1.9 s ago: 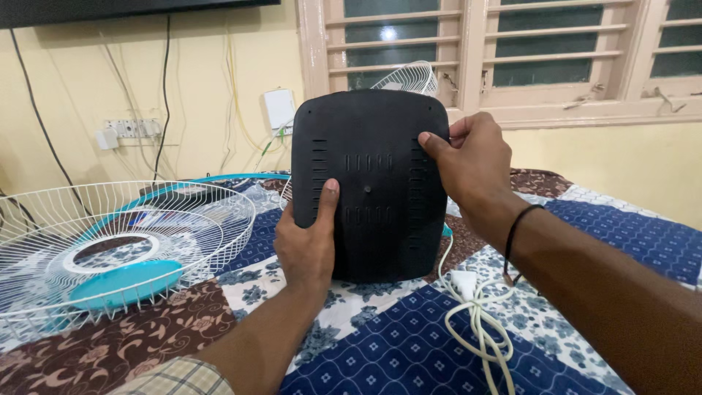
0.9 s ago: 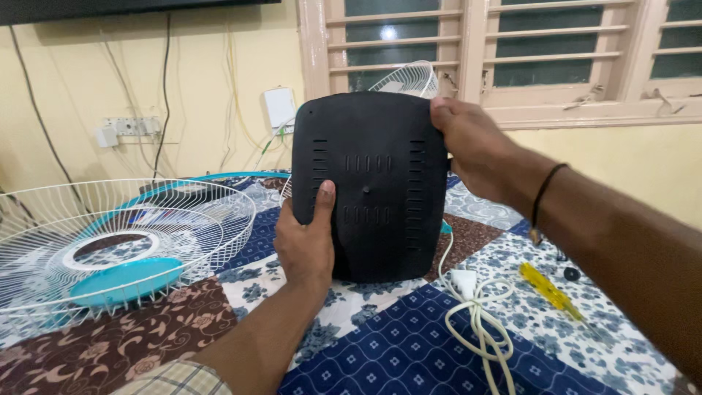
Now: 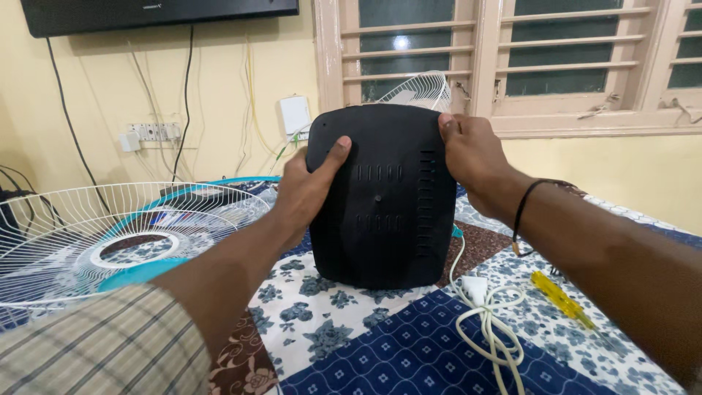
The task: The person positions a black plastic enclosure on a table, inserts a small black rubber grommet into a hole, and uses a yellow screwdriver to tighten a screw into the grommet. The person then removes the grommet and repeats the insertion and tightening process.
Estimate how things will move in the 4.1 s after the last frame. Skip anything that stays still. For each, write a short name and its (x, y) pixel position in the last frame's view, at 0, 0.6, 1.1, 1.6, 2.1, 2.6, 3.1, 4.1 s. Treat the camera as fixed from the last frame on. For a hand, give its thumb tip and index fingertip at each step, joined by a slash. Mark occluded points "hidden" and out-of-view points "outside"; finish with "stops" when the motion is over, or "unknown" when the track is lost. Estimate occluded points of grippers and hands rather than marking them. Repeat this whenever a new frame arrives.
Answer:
left hand: (345, 143)/(336, 154) (337, 141)/(327, 153) (365, 246)/(353, 223) (366, 247)/(341, 216) (350, 137)/(287, 118) (355, 146)/(334, 162) (334, 149)/(288, 157) (605, 318)/(553, 259)
right hand: (445, 118)/(433, 146) (407, 237)/(407, 214) (410, 241)/(415, 217) (411, 247)/(421, 221) (419, 187)/(459, 166) (422, 183)/(445, 177) (452, 211)/(474, 191) (647, 261)/(651, 252)

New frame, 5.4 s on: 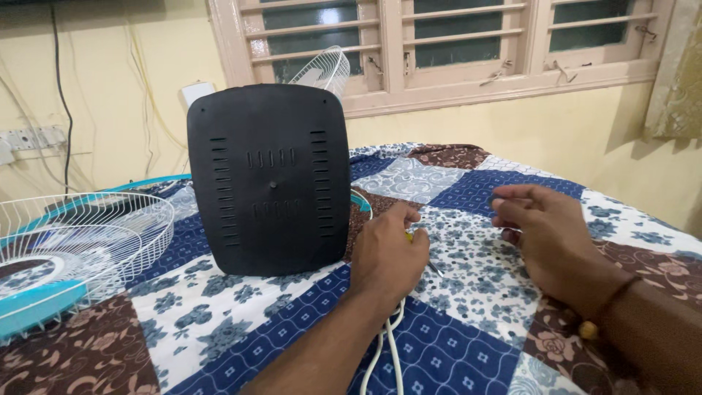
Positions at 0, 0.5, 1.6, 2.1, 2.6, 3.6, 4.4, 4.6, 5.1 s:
small black rubber grommet: (497, 204) hidden (478, 199) (476, 206) (425, 193) (298, 159) (301, 159) (297, 154) (266, 142)
small metal screw: hidden hidden hidden hidden hidden (290, 151) (297, 142) (311, 132) (338, 89)
left hand: (423, 232)/(413, 217) (437, 244)/(453, 230) (444, 245)/(442, 250) (449, 254)/(435, 244) (351, 212)/(357, 218) (286, 155)/(299, 159) (287, 143)/(312, 151) (281, 141)/(303, 146) (266, 153)/(253, 122)
right hand: (499, 204)/(495, 199) (477, 210)/(474, 207) (478, 209)/(477, 199) (473, 214)/(474, 206) (473, 209)/(473, 202) (306, 166)/(302, 157) (307, 147)/(298, 145) (319, 130)/(314, 130) (346, 92)/(347, 92)

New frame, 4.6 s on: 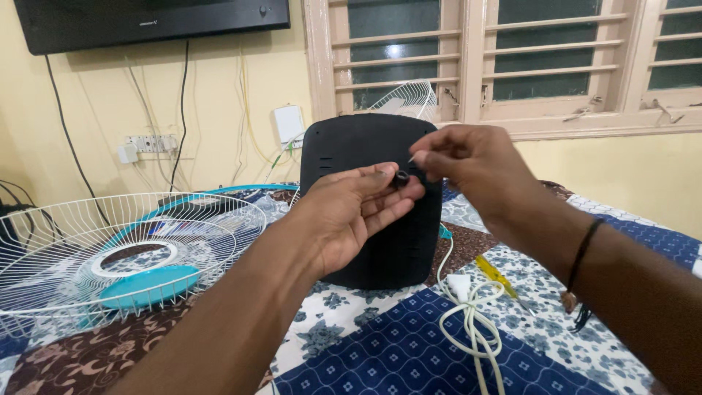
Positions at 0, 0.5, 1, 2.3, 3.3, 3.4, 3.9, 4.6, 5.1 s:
small black rubber grommet: (400, 179) (375, 166) (384, 125) (392, 129) (391, 142) (389, 140) (393, 141) (373, 127) (389, 147)
small metal screw: (412, 159) (445, 121) (407, 117) (393, 123) hidden hidden hidden (373, 126) (381, 144)
left hand: (387, 166)/(403, 171) (374, 176)/(361, 146) (392, 139)/(386, 115) (401, 144)/(388, 122) (403, 153)/(389, 140) (402, 150)/(388, 135) (403, 153)/(392, 142) (383, 142)/(367, 126) (395, 157)/(385, 149)
right hand: (422, 158)/(414, 157) (454, 125)/(453, 124) (416, 121)/(414, 113) (404, 125)/(407, 119) (401, 143)/(401, 142) (400, 140)/(404, 142) (394, 131)/(395, 148) (423, 123)/(429, 111) (406, 156)/(399, 147)

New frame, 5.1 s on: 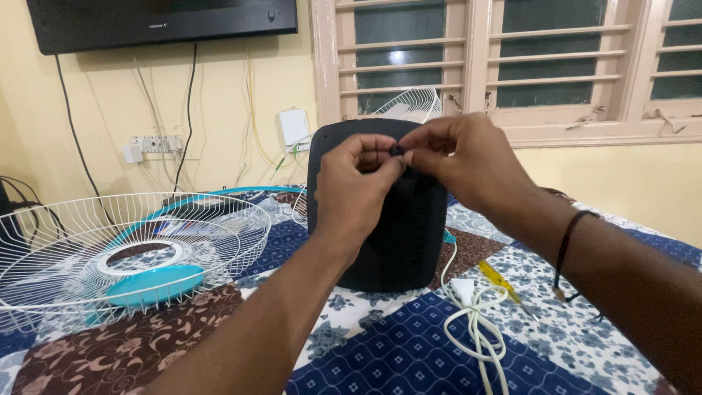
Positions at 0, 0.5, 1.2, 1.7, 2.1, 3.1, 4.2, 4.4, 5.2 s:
small black rubber grommet: (396, 150) (394, 167) (400, 168) (408, 174) (450, 155) (436, 168) (429, 177) (436, 153) (382, 126)
small metal screw: (389, 148) (396, 165) (403, 167) hidden hidden hidden hidden hidden hidden
left hand: (401, 161)/(392, 153) (402, 177)/(397, 162) (404, 184)/(398, 162) (406, 193)/(397, 161) (350, 114)/(298, 75) (353, 155)/(333, 162) (375, 159)/(361, 128) (368, 157)/(355, 127) (366, 156)/(347, 130)
right hand: (413, 160)/(406, 151) (424, 161)/(423, 150) (411, 169)/(406, 174) (415, 170)/(413, 185) (457, 160)/(452, 165) (439, 171)/(432, 180) (432, 182)/(427, 187) (436, 160)/(432, 163) (386, 133)/(390, 134)

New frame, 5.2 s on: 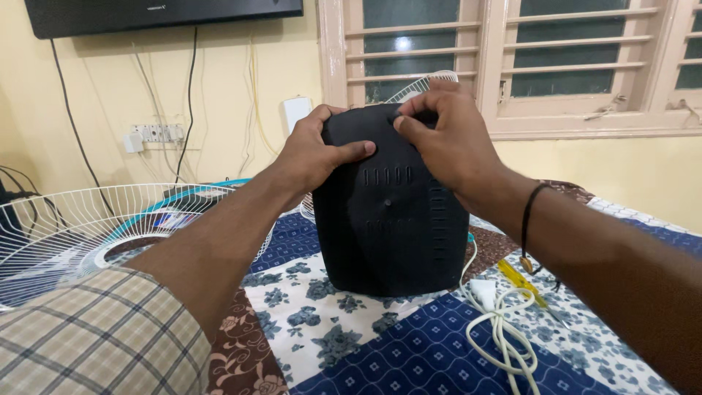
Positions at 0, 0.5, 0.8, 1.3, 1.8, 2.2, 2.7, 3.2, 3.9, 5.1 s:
small black rubber grommet: (394, 117) (372, 116) (348, 127) (347, 123) (341, 123) (339, 123) (341, 126) (344, 129) (344, 129) (337, 128)
left hand: (375, 150)/(355, 123) (382, 148)/(348, 127) (379, 148)/(350, 129) (377, 147)/(351, 129) (374, 148)/(353, 128) (376, 145)/(349, 129) (374, 139)/(361, 113) (361, 141)/(357, 115) (358, 140)/(309, 103) (356, 154)/(338, 116)
right hand: (398, 125)/(401, 126) (382, 129)/(384, 120) (354, 133)/(355, 123) (351, 134)/(358, 130) (353, 131)/(356, 130) (344, 126)/(354, 127) (347, 129)/(391, 104) (357, 139)/(388, 112) (503, 190)/(517, 175) (511, 288)/(500, 275)

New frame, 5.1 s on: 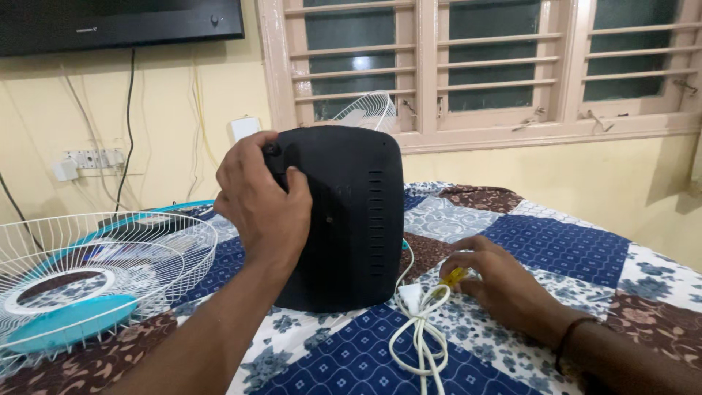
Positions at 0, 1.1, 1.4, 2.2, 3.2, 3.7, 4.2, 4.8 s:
yellow screwdriver: (454, 280) (354, 203) (332, 195) (313, 160) (292, 159) (290, 158) (281, 157) (304, 166)
left hand: (294, 173)/(272, 138) (284, 158)/(281, 101) (293, 155)/(298, 127) (291, 158)/(296, 127) (291, 155)/(288, 116) (290, 156)/(288, 119) (292, 157)/(289, 122) (291, 157)/(288, 126)
right hand: (452, 291)/(443, 279) (381, 216)/(374, 218) (351, 203)/(349, 199) (316, 163)/(321, 148) (298, 159)/(300, 149) (297, 160)/(297, 148) (295, 151)/(301, 158) (330, 155)/(339, 163)

